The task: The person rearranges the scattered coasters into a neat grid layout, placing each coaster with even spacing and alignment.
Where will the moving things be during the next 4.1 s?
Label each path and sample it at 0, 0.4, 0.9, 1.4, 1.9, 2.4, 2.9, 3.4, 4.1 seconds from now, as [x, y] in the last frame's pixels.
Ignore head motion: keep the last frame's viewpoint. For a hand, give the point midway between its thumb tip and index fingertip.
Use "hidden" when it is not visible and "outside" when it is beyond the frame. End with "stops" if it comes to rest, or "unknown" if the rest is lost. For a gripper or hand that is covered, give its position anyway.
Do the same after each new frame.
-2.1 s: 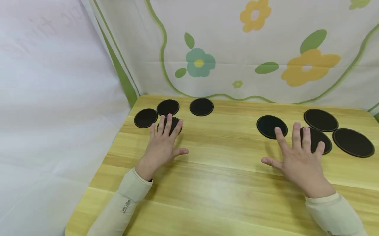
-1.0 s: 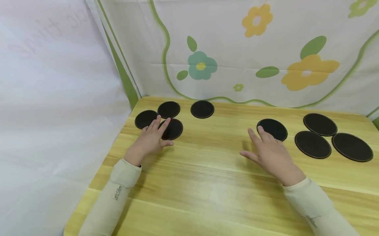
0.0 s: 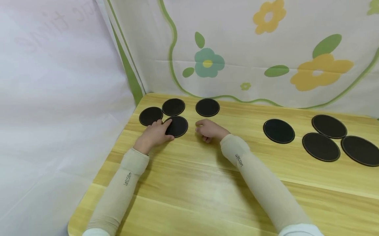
round black coaster: [176, 127] [179, 127] [183, 123] [185, 118] [191, 122] [195, 132] [197, 139] [197, 141] [197, 143]
left hand: [173, 128] [175, 124] [171, 119] [173, 116] [180, 119] [186, 128] [189, 134] stops
right hand: [195, 127] [191, 127] [193, 121] [195, 114] [201, 119] [204, 129] [205, 139] [205, 143] [204, 145]

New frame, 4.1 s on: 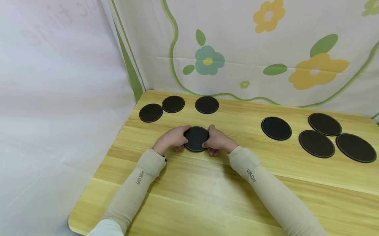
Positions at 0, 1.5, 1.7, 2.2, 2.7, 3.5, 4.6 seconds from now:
round black coaster: [151, 113] [151, 113] [151, 113] [165, 123] [167, 123] [168, 114] [188, 110]
left hand: [189, 133] [170, 120] [163, 118] [178, 125] [161, 122] [157, 111] [179, 106]
right hand: [204, 141] [206, 137] [205, 135] [196, 132] [183, 120] [178, 113] [199, 105]

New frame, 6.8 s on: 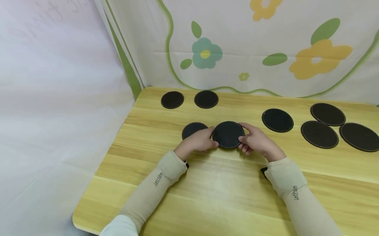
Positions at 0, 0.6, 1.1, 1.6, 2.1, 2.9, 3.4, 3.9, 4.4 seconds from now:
round black coaster: [206, 99] [206, 99] [206, 99] [206, 99] [206, 99] [213, 104] [215, 99] [216, 97] [221, 105]
left hand: [217, 135] [209, 134] [209, 134] [206, 119] [210, 109] [206, 100] [205, 99] [206, 96] [210, 103]
right hand: [240, 131] [238, 134] [237, 135] [236, 134] [236, 124] [223, 108] [227, 99] [227, 93] [233, 99]

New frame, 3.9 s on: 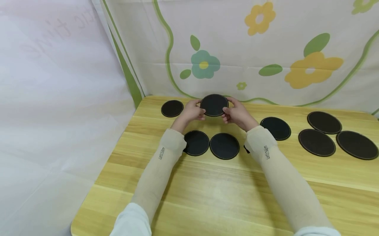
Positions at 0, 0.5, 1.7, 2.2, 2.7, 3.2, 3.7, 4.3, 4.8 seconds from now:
round black coaster: [214, 105] [219, 113] [248, 132] [257, 143] [259, 147] [257, 149] stops
left hand: [205, 104] [209, 111] [236, 129] [245, 142] [248, 147] [246, 146] [247, 146] [248, 147] [260, 140]
right hand: [225, 101] [231, 107] [259, 129] [268, 139] [270, 143] [268, 145] [267, 146] [266, 147] [284, 137]

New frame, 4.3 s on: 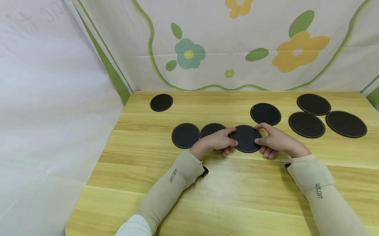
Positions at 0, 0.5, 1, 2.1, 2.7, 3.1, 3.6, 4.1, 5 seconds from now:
round greenish-black coaster: [265, 114] [265, 114] [268, 114] [271, 109] [273, 115] [278, 120] [283, 130] [286, 139] [285, 141]
left hand: [238, 136] [250, 128] [262, 110] [261, 107] [262, 111] [267, 116] [273, 126] [272, 133] [272, 135]
right hand: [256, 135] [273, 123] [283, 122] [288, 113] [289, 111] [292, 115] [296, 126] [298, 133] [306, 130]

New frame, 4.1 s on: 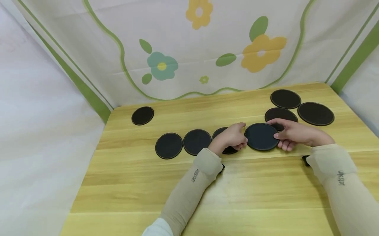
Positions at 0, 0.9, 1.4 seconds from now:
round black coaster: [281, 119] [282, 119] [270, 117]
right hand: [272, 129] [279, 125] [281, 123]

